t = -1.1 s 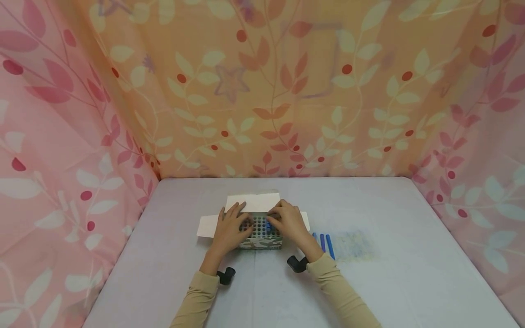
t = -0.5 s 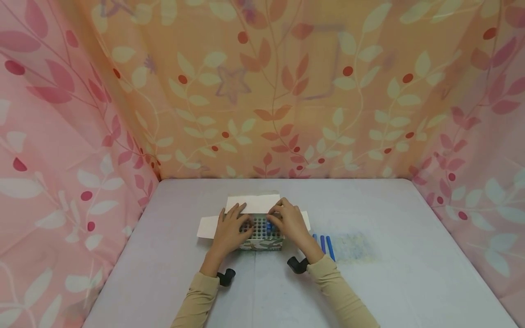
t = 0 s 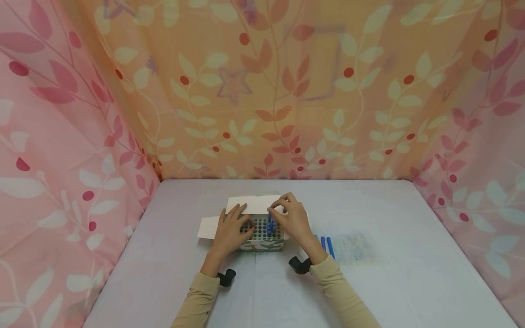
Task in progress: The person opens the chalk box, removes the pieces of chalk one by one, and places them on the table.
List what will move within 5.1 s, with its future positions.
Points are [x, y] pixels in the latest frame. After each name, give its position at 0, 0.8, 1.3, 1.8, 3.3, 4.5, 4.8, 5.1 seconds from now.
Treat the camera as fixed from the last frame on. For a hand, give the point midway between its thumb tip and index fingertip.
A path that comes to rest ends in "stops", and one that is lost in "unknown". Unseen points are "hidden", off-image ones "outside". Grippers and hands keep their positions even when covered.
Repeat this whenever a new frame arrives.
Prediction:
medium blue chalk stick: [270, 220] [294, 217] [320, 223] [336, 236] [339, 252] stops
right hand: [269, 211] [295, 207] [322, 211] [337, 224] [338, 242] [284, 219] [267, 222] [265, 225]

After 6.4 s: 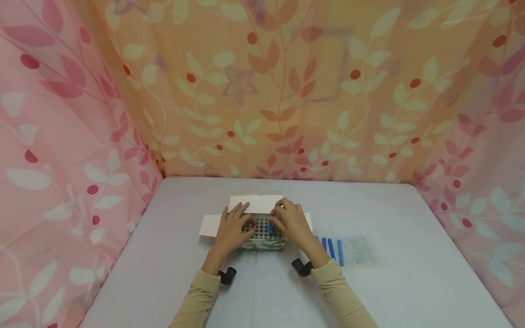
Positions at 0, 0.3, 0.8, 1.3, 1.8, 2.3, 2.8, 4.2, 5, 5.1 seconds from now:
pale blue chalk stick: [272, 221] [273, 221] [281, 217] [301, 218] [325, 228] [341, 235] [349, 249] [349, 255] stops
right hand: [269, 219] [273, 214] [284, 208] [304, 210] [328, 218] [343, 227] [349, 236] [337, 226] [279, 226] [275, 227]

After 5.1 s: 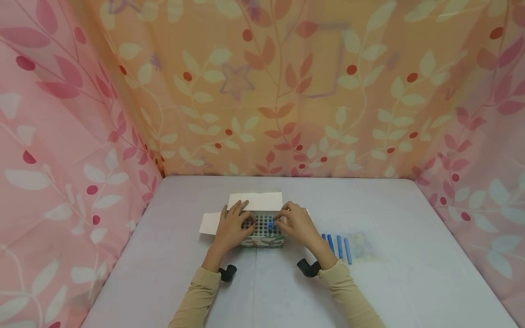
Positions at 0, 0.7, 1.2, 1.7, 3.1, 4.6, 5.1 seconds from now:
deep blue chalk stick: hidden [271, 224] [271, 222] [278, 216] [331, 218] [355, 248] [353, 250]
right hand: [274, 224] [268, 226] [270, 219] [281, 210] [339, 208] [353, 238] [352, 240]

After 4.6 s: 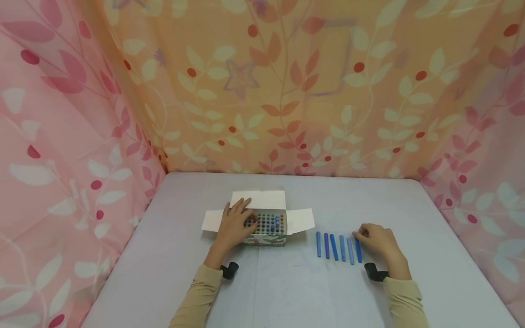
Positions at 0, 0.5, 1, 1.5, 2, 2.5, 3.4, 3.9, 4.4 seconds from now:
right hand: [357, 239] [355, 240] [352, 226] [337, 213] [301, 213] [274, 224] [269, 230] [270, 229] [273, 222]

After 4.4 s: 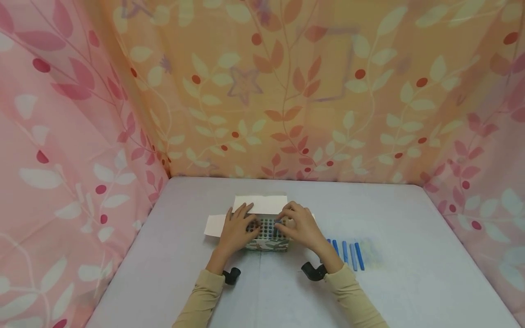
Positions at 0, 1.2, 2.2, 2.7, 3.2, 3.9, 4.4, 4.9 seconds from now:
dark navy chalk stick: [277, 226] [318, 221] [353, 232] [364, 245] [371, 254] [368, 257] stops
right hand: [276, 226] [322, 211] [358, 222] [366, 233] [372, 242] [367, 248] [364, 247] [345, 220]

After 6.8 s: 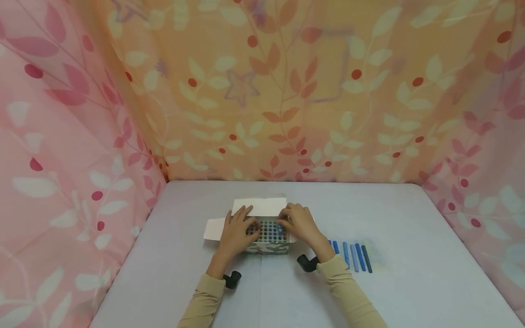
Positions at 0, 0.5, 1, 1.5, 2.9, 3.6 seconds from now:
purple chalk stick: [281, 223] [281, 222] [281, 221] [284, 214] [335, 213] [354, 219]
right hand: [277, 224] [277, 222] [280, 216] [287, 208] [339, 204] [359, 210]

